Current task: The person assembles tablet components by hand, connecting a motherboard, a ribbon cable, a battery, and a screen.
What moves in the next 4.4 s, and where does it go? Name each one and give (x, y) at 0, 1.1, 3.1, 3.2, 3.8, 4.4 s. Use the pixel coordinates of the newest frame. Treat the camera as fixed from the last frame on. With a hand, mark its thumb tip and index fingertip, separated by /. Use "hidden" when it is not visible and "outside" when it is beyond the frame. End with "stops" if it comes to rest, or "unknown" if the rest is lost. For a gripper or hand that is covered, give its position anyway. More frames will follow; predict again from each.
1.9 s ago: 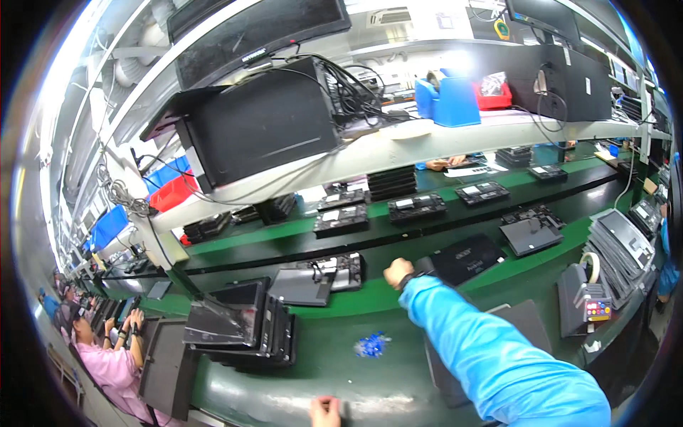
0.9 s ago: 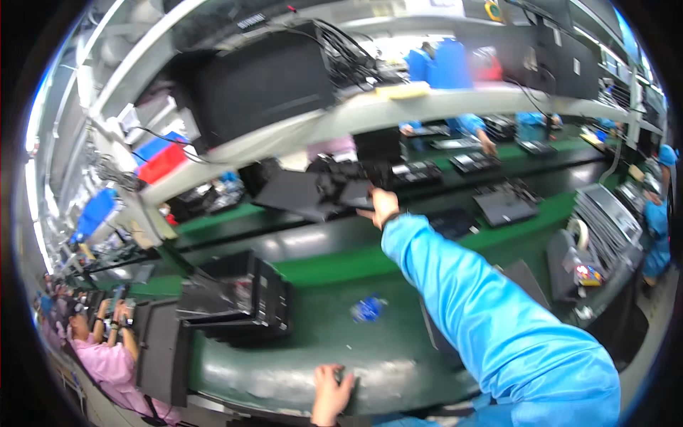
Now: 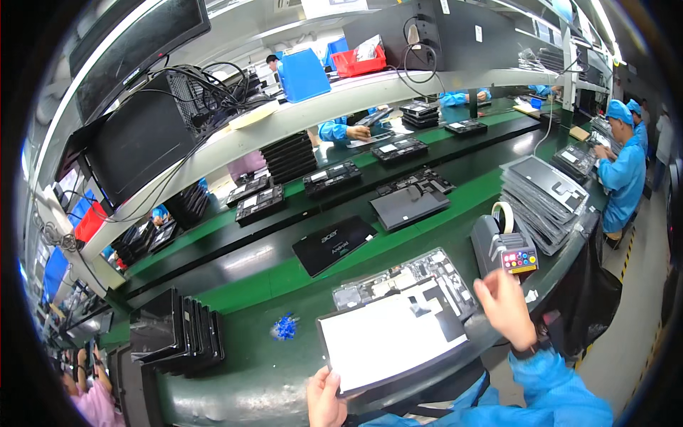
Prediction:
tablet with cable-linked screen and motherboard housing: (397, 318) (420, 308) (401, 322) (401, 322) (366, 317) (414, 300)
left hand: (338, 373)/(340, 364) (366, 316)/(361, 321) (284, 331)/(280, 328) (284, 330)/(280, 328) (326, 301)/(339, 294) (346, 291)/(333, 298)
right hand: (473, 292)/(486, 284) (450, 330)/(439, 323) (457, 327)/(449, 321) (457, 327)/(449, 320) (409, 372)/(402, 371) (465, 276)/(469, 274)

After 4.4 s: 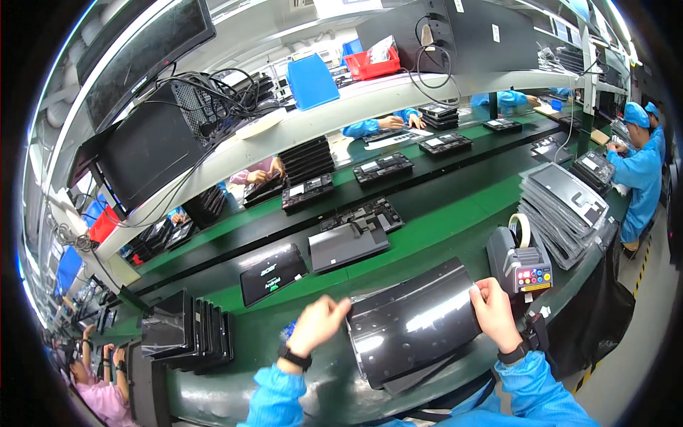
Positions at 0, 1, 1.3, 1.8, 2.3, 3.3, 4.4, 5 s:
tablet with cable-linked screen and motherboard housing: (414, 322) (410, 297) (416, 297) (418, 294) (394, 315) (363, 269) (374, 296) (369, 295)
small piece of white tape: hidden hidden (527, 299) (529, 283) (361, 291) (285, 269) (296, 312) (290, 318)
small piece of white tape: hidden hidden hidden hidden hidden (528, 298) (444, 295) (434, 286)
left hand: (351, 301)/(338, 307) (355, 300)/(338, 284) (343, 304)/(328, 290) (353, 301)/(336, 290) (353, 302)/(339, 291) (281, 280)/(277, 272) (288, 325)/(284, 315) (282, 333)/(280, 323)
right hand: (474, 291)/(478, 288) (467, 275)/(478, 267) (526, 307)/(520, 310) (522, 293)/(521, 295) (375, 287)/(378, 274) (517, 339)/(510, 345) (440, 300)/(447, 300) (438, 284)/(424, 292)

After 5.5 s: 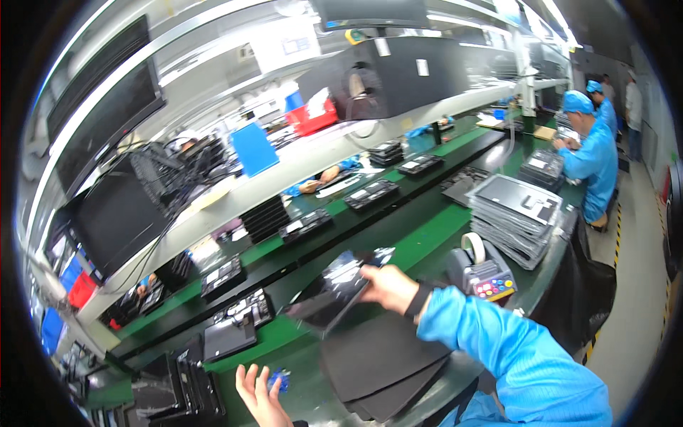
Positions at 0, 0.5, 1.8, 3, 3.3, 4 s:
tablet with cable-linked screen and motherboard housing: (336, 290) (414, 236) hidden hidden hidden (349, 284)
tablet with cable-linked screen and motherboard housing: (235, 328) (235, 328) (217, 276) (326, 334) (317, 335) (360, 354)
right hand: (364, 273)/(357, 273) (427, 237)/(424, 232) (258, 251)/(260, 248) (370, 283)/(368, 288) (374, 281)/(372, 287) (443, 323)/(444, 329)

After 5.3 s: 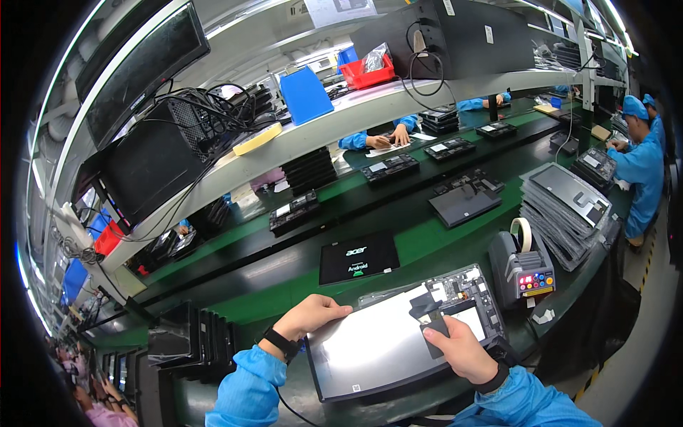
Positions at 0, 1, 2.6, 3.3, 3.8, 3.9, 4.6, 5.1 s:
tablet with cable-linked screen and motherboard housing: (395, 334) (394, 334) (431, 324) (423, 320) (420, 307) stops
small piece of white tape: hidden hidden hidden (531, 302) (531, 302) (531, 302) (531, 301) (544, 296)
left hand: (349, 310)/(341, 319) (347, 299)/(342, 298) (427, 280)/(411, 272) (373, 323)/(359, 342) (365, 306)/(341, 286) (360, 307)/(339, 296) stops
right hand: (426, 331)/(422, 328) (430, 328)/(425, 323) (488, 295)/(492, 285) (479, 302)/(499, 296) (480, 293)/(490, 283) (498, 297)/(505, 290) (529, 302)/(521, 306) (547, 298)/(539, 306)

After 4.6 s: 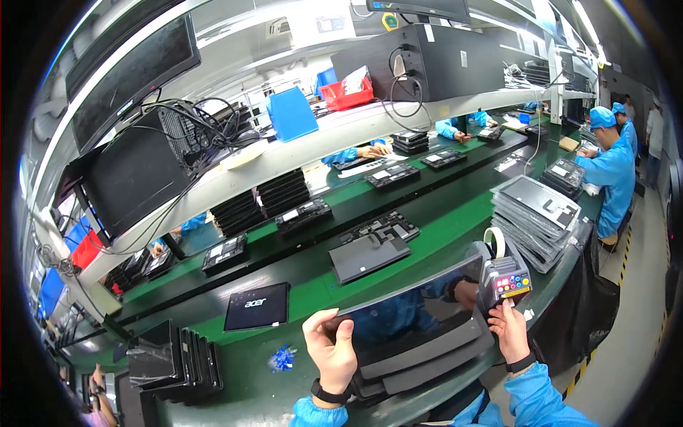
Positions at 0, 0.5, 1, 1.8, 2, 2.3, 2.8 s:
tablet with cable-linked screen and motherboard housing: (406, 313) (407, 314) (398, 336) (390, 305) (386, 300) (402, 312) (397, 348)
small piece of white tape: (509, 303) (522, 293) (346, 313) (332, 301) (298, 303) (334, 377) hidden
left hand: (350, 320)/(330, 311) (351, 317)/(331, 308) (355, 319)/(336, 308) (325, 308)/(310, 302) (297, 311)/(285, 307) (307, 364)/(310, 352) (355, 352)/(355, 346)
right hand: (508, 304)/(500, 309) (525, 295)/(519, 303) (363, 315)/(376, 302) (419, 337)/(433, 331) (423, 375)/(420, 350) (432, 321)/(423, 318) (515, 304)/(505, 314)

